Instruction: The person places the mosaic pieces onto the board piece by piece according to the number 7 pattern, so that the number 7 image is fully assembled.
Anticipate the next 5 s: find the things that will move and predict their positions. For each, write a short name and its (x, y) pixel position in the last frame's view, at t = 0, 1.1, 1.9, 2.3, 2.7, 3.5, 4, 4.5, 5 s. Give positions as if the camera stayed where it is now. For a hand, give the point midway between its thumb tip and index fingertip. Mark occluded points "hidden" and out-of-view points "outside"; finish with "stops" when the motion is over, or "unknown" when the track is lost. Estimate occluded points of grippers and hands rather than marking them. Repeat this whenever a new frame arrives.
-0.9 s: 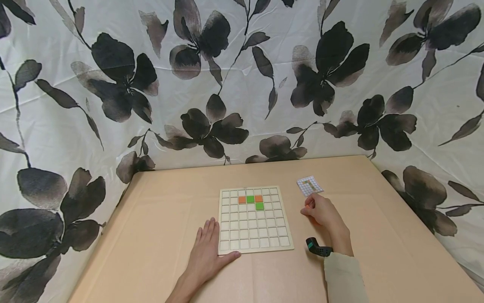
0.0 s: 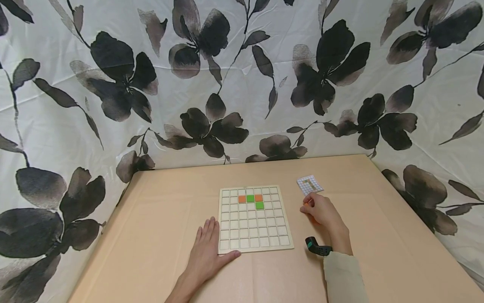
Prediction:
orange square mosaic tile: (307, 205) (301, 204) (295, 202) (291, 202) (285, 202) (273, 205) (268, 208) (263, 210) (261, 212)
right hand: (302, 208) (300, 205) (292, 204) (289, 203) (284, 204) (271, 207) (265, 208) (262, 211) (260, 212)

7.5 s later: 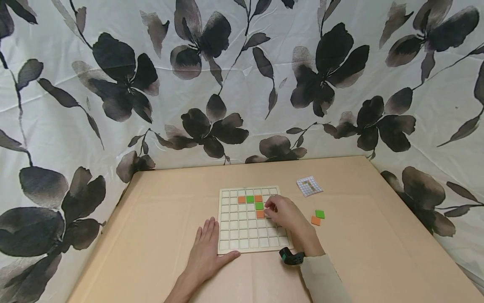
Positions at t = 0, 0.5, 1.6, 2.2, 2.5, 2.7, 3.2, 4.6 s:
right hand: (264, 211) (266, 210) (269, 211) (276, 211) (278, 210) (282, 208) (291, 206) (311, 205)

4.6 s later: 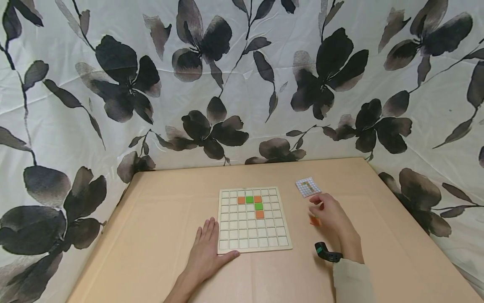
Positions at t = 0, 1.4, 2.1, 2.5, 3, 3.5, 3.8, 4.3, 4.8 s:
green square mosaic tile: hidden (319, 213) (319, 213) (319, 213) (319, 213) (317, 211) (315, 210) (310, 208) (306, 208)
right hand: (310, 206) (316, 214) (318, 216) (318, 216) (319, 214) (318, 212) (317, 211) (312, 209) (307, 208)

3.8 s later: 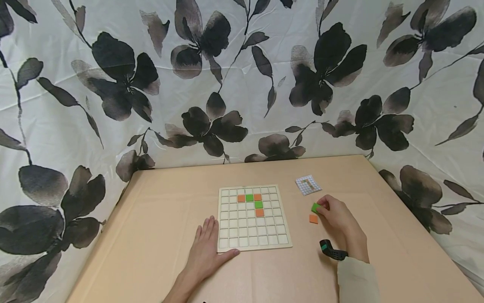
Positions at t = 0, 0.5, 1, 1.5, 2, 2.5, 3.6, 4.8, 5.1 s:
green square mosaic tile: (315, 208) (310, 206) (306, 206) (302, 205) (297, 205) (293, 206) (283, 209) (266, 213) (261, 216)
right hand: (317, 209) (312, 207) (307, 206) (303, 205) (298, 206) (295, 207) (283, 209) (266, 213) (261, 215)

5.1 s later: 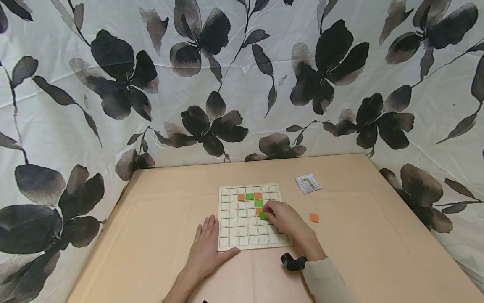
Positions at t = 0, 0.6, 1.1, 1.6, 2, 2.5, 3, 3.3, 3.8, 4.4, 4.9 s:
right hand: (262, 215) (260, 219) (260, 220) (260, 219) (263, 217) (270, 213) (279, 209) (285, 207) (295, 205) (306, 208) (309, 215)

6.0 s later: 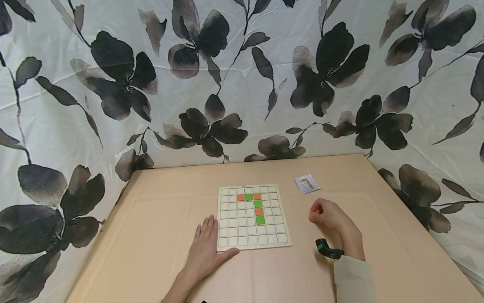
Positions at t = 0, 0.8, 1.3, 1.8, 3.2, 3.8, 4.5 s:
orange square mosaic tile: (312, 215) (303, 209) (292, 211) (283, 212) (268, 217) (262, 226) (261, 229)
right hand: (310, 218) (302, 212) (291, 212) (281, 214) (266, 219) (260, 226) (259, 230)

